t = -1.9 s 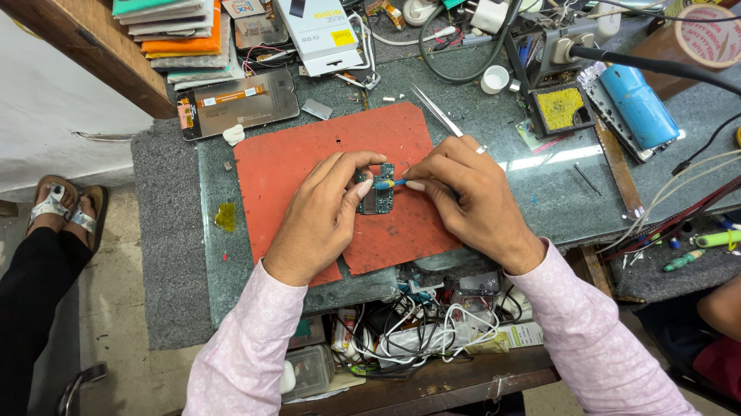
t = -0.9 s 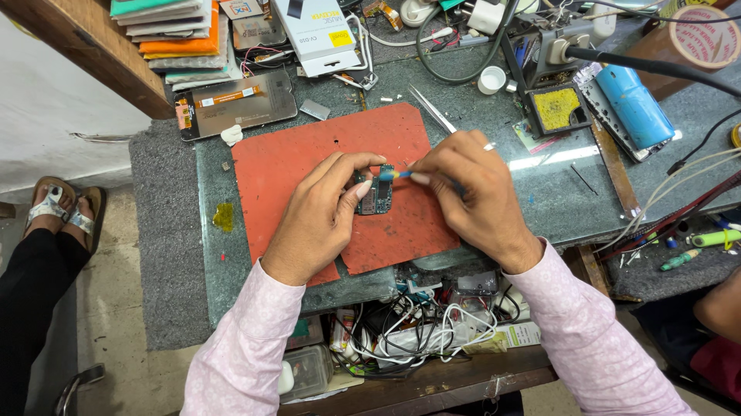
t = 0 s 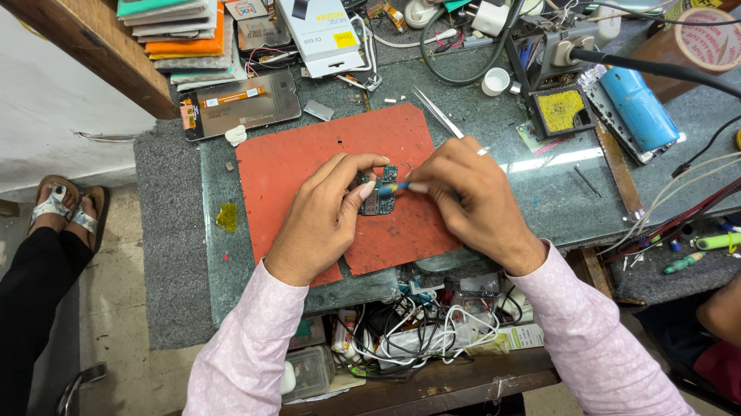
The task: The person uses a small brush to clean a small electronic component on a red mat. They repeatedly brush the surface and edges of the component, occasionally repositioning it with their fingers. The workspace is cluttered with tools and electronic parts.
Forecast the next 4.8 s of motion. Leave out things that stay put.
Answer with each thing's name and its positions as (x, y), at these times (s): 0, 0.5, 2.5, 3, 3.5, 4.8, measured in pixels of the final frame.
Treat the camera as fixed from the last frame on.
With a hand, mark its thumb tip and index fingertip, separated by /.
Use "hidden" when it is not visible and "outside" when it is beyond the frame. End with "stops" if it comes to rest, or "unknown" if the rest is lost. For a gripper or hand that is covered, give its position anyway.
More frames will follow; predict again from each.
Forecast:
small circuit board: (377, 195) (379, 191) (389, 184) (372, 189) (391, 208) (373, 214)
small blue and green brush: (405, 186) (399, 199) hidden hidden (449, 158) (398, 189)
left hand: (367, 187)/(382, 162) (368, 187)/(383, 164) (383, 182)/(385, 157) (354, 185)/(349, 157) (381, 192)/(375, 185) (378, 244)/(354, 183)

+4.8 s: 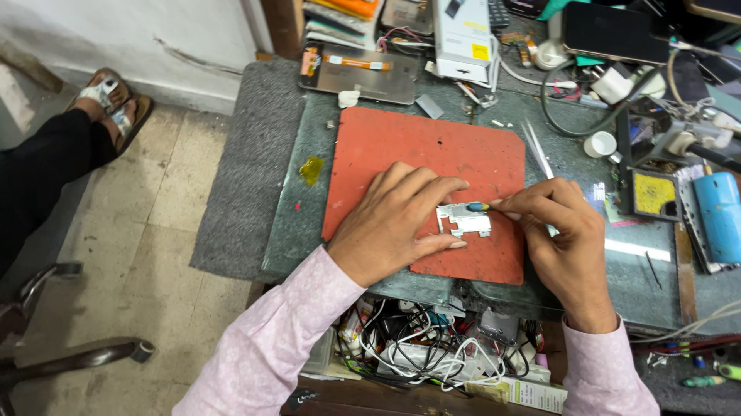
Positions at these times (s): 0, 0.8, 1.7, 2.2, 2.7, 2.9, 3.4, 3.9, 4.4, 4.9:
small blue and green brush: (492, 207) (490, 214) (470, 211) (481, 208) (497, 204) stops
right hand: (518, 212)/(499, 202) (524, 222)/(494, 211) (512, 225)/(481, 213) (520, 225)/(491, 210) (531, 217)/(505, 202) (530, 222)/(505, 204) stops

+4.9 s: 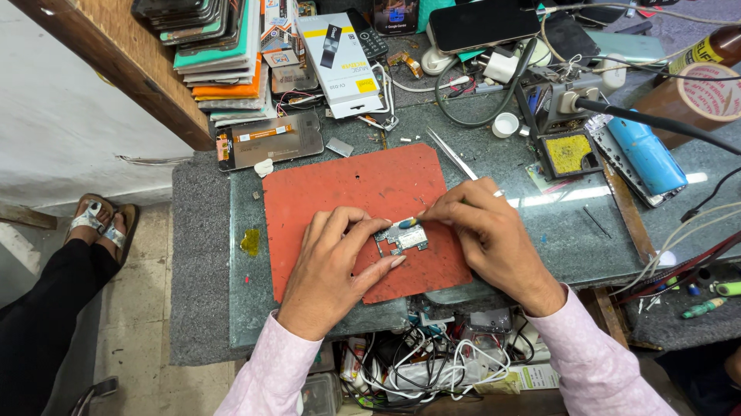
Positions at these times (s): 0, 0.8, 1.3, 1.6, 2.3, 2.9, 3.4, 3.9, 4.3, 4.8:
small blue and green brush: (419, 218) (416, 227) (415, 229) (418, 224) (414, 230) (414, 233) (417, 223) stops

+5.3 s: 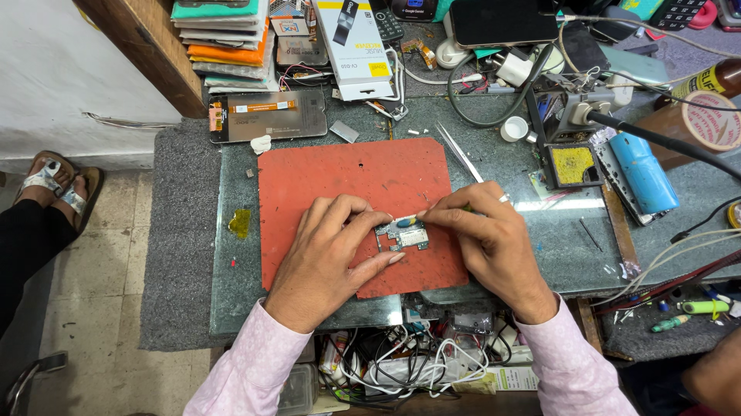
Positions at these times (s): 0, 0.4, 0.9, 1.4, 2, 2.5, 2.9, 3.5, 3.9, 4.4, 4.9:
small blue and green brush: (419, 218) (417, 225) (417, 223) (417, 226) (418, 220) (418, 220) (415, 230) (430, 215) (430, 222) (433, 212) (425, 212)
right hand: (458, 227)/(426, 217) (456, 228)/(426, 220) (456, 229)/(425, 220) (459, 231)/(425, 221) (452, 231)/(422, 221) (451, 235)/(420, 225) (457, 233)/(426, 224) (469, 226)/(436, 215) (470, 224)/(441, 216) (472, 222)/(441, 210) (457, 223)/(434, 208)

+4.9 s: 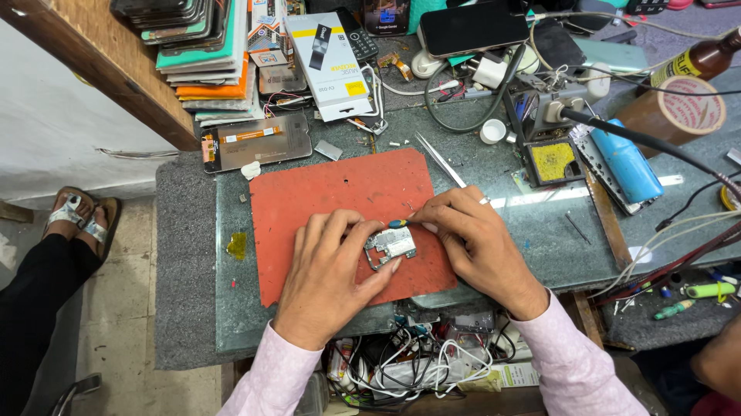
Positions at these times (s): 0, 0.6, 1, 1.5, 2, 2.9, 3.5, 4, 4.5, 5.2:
small blue and green brush: (410, 222) (409, 224) (410, 225) (410, 231) (412, 232) (408, 247) stops
right hand: (442, 230)/(417, 218) (437, 231)/(414, 220) (442, 229)/(413, 219) (423, 233)/(414, 226) (428, 232)/(416, 225) (423, 243)/(412, 238) (420, 243)/(416, 235) stops

